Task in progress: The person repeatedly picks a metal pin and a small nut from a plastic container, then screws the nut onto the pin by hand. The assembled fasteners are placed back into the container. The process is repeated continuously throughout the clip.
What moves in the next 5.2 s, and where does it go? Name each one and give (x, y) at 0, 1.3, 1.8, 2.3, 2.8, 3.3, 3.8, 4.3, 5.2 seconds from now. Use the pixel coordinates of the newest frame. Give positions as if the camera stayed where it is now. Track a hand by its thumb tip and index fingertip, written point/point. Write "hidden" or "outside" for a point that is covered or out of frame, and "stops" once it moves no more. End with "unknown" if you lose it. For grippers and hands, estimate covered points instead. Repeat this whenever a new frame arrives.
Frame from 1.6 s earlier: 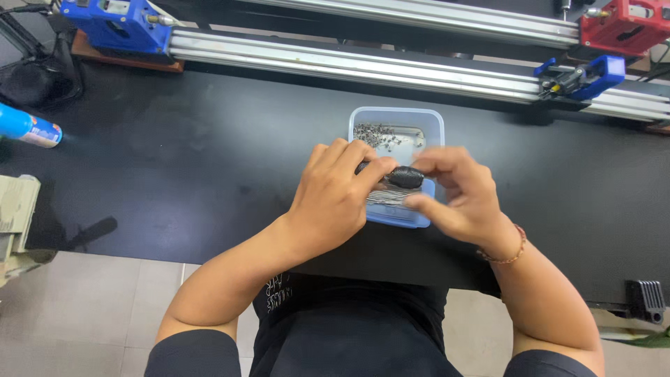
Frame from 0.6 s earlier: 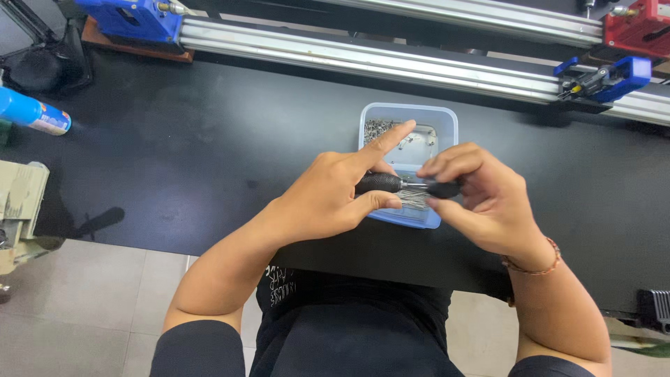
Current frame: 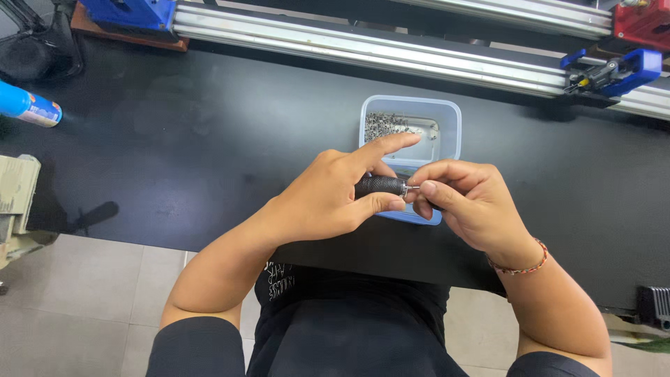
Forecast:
black-handled tool with metal rod: (381, 187) (368, 163) (363, 156) (358, 149) (354, 143) (378, 203) (388, 194) (400, 155) (407, 169)
black oval twisting tool: (435, 203) (475, 190) (461, 160) (458, 178) (456, 194) (454, 192) (452, 189) (452, 161) (436, 171)
thin metal pin: hidden hidden hidden hidden hidden (406, 195) (407, 161) (409, 127) hidden
left hand: (400, 203)/(414, 139) (386, 181)/(395, 129) (368, 219)/(364, 204) (369, 227)/(393, 199) (371, 159)/(385, 120) (394, 227)/(400, 207) (400, 212)/(412, 195) (404, 158)/(413, 141) (411, 175)/(426, 156)
right hand: (422, 185)/(411, 186) (435, 185)/(455, 181) (421, 151)/(435, 143) (418, 192)/(417, 200) (422, 188)/(422, 188) (426, 195)/(408, 200) (426, 170)/(418, 180) (450, 171)/(458, 145) (451, 175)/(432, 176)

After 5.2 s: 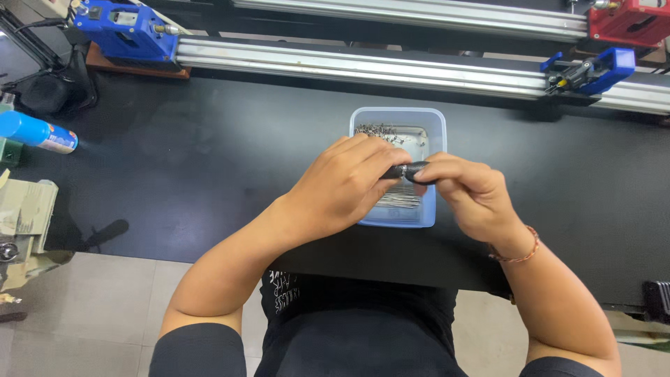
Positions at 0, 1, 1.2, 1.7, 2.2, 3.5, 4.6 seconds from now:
black-handled tool with metal rod: (392, 172) (379, 168) (393, 175) (393, 176) (394, 177) (373, 194) (376, 167)
black oval twisting tool: (421, 173) (421, 177) (424, 175) (424, 177) (423, 177) (448, 199) (417, 166)
left hand: (395, 178)/(408, 158) (368, 170)/(409, 161) (389, 170)/(406, 152) (389, 170)/(403, 164) (388, 175)/(405, 165) (393, 215)/(397, 192) (380, 169)/(389, 156)
right hand: (435, 176)/(417, 178) (442, 156)/(429, 217) (418, 188)/(429, 167) (420, 191)/(430, 168) (407, 196)/(421, 163) (409, 197)/(399, 196) (423, 171)/(423, 159)

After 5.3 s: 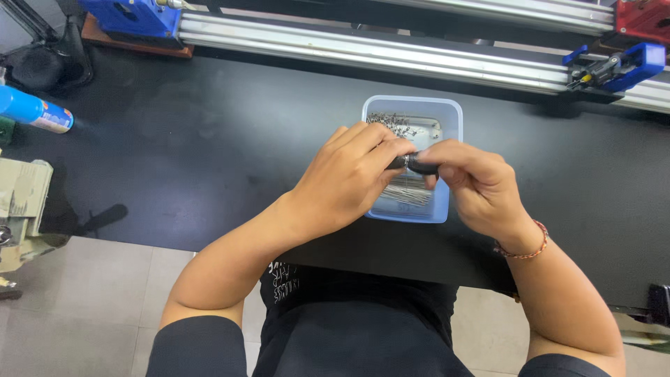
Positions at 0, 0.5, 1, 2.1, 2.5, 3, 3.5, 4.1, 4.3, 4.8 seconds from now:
black-handled tool with metal rod: (396, 162) hidden hidden hidden (401, 167) hidden hidden (370, 128) (367, 133) (377, 156)
black oval twisting tool: (423, 163) (432, 162) (434, 167) (430, 169) (429, 173) (496, 129) hidden hidden hidden hidden
left hand: (400, 167)/(410, 150) (404, 162)/(422, 146) (401, 155)/(429, 133) (379, 160)/(421, 156) (387, 146)/(421, 115) (368, 137)/(375, 114) (371, 135)/(376, 117) (382, 142)/(395, 105) (381, 149)/(397, 113) (395, 172)/(411, 142)
right hand: (438, 168)/(427, 152) (451, 135)/(445, 202) (450, 139)/(452, 202) (448, 146)/(435, 212) (418, 185)/(430, 161) (472, 109)/(489, 93) (453, 140)/(469, 112) (416, 195)/(413, 200) (420, 195)/(421, 195) (410, 197)/(409, 196)

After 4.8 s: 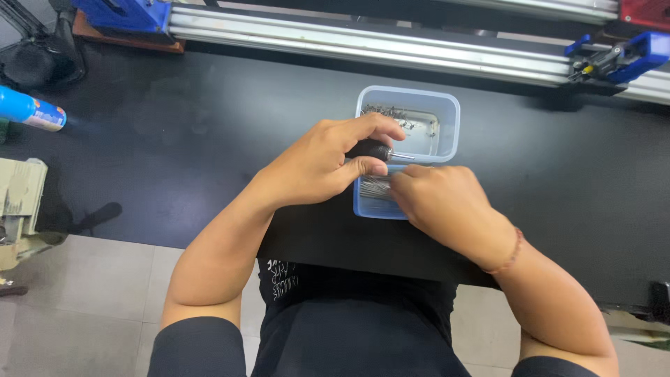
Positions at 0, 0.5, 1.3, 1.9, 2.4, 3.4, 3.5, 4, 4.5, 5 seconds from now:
black-handled tool with metal rod: (370, 151) (371, 188) (384, 177) (385, 157) (383, 156) (373, 151) (396, 162) (394, 162) (374, 154) (369, 142)
black oval twisting tool: hidden hidden (463, 175) (420, 159) (419, 158) (420, 161) (425, 162) (423, 164) (424, 164) (452, 162)
thin metal pin: hidden (403, 185) hidden hidden hidden hidden (409, 148) hidden hidden hidden
left hand: (387, 167)/(404, 137) (390, 203)/(397, 183) (393, 193)/(407, 176) (386, 159)/(398, 141) (390, 166)/(403, 142) (390, 161)/(408, 145) (396, 166)/(411, 141) (393, 163)/(406, 151) (394, 165)/(413, 150) (348, 122)/(380, 86)
right hand: (407, 193)/(406, 192) (420, 179)/(417, 186) (423, 160)/(426, 155) (423, 168)/(425, 151) (420, 185)/(411, 148) (426, 166)/(434, 139) (422, 177)/(431, 144) (418, 180)/(428, 145) (412, 183)/(424, 151) (435, 157)/(450, 157)

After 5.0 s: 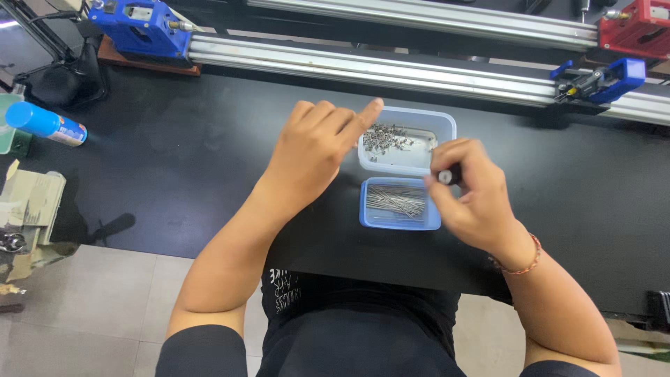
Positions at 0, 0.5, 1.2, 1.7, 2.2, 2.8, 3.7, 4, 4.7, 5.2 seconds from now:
black-handled tool with metal rod: (373, 157) (369, 147) (387, 191) (384, 167) (381, 164) (388, 169) (378, 167) (378, 168) (381, 170) (377, 158)
black oval twisting tool: (449, 175) hidden hidden (429, 177) (422, 166) (421, 172) (421, 176) (427, 180) (425, 181) (436, 177)
thin metal pin: hidden hidden (414, 177) (403, 157) (392, 136) (410, 141) (407, 181) (406, 195) hidden hidden
left hand: (353, 140)/(382, 108) (373, 158)/(391, 119) (402, 207)/(414, 193) (386, 171)/(396, 157) (385, 167)/(396, 151) (393, 178)/(402, 157) (395, 176)/(406, 164) (396, 173)/(421, 160) (373, 176)/(412, 165) (386, 181)/(408, 123)
right hand: (434, 171)/(447, 170) (412, 198)/(415, 202) (427, 178)/(413, 187) (424, 190)/(428, 182) (423, 179)/(424, 162) (421, 184)/(411, 161) (431, 183)/(432, 154) (438, 154)/(428, 214) (444, 159)/(419, 211) (413, 186)/(422, 170)

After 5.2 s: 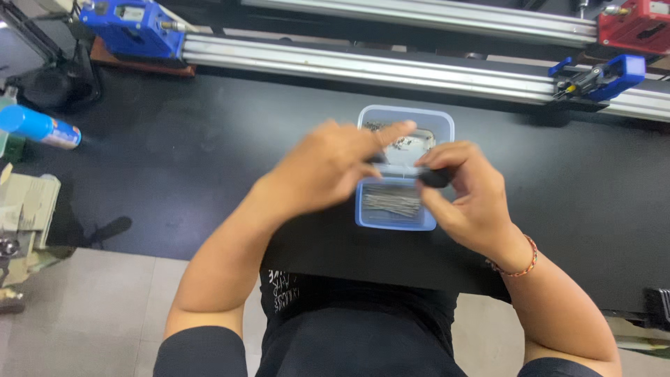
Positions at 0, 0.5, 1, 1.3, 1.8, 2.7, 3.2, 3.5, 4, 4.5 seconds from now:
black-handled tool with metal rod: (376, 158) (372, 149) (379, 196) (384, 195) (383, 174) (388, 172) (382, 168) stops
black oval twisting tool: (435, 177) hidden hidden hidden (466, 184) (417, 172) (431, 176) (424, 177) stops
left hand: (384, 181)/(407, 122) (366, 152)/(391, 128) (395, 205)/(405, 187) (402, 215)/(409, 198) (391, 191)/(405, 173) (389, 176)/(405, 157) (402, 172)/(426, 157) (396, 171)/(416, 158) (372, 173)/(409, 164) (379, 170)/(410, 165)
right hand: (412, 187)/(421, 170) (420, 207)/(418, 216) (424, 192)/(416, 198) (435, 181)/(416, 193) (440, 178)/(441, 158) (425, 181)/(417, 164) (454, 152)/(444, 218) (423, 199)/(436, 159) (431, 188)/(439, 155) (437, 171)/(432, 157)

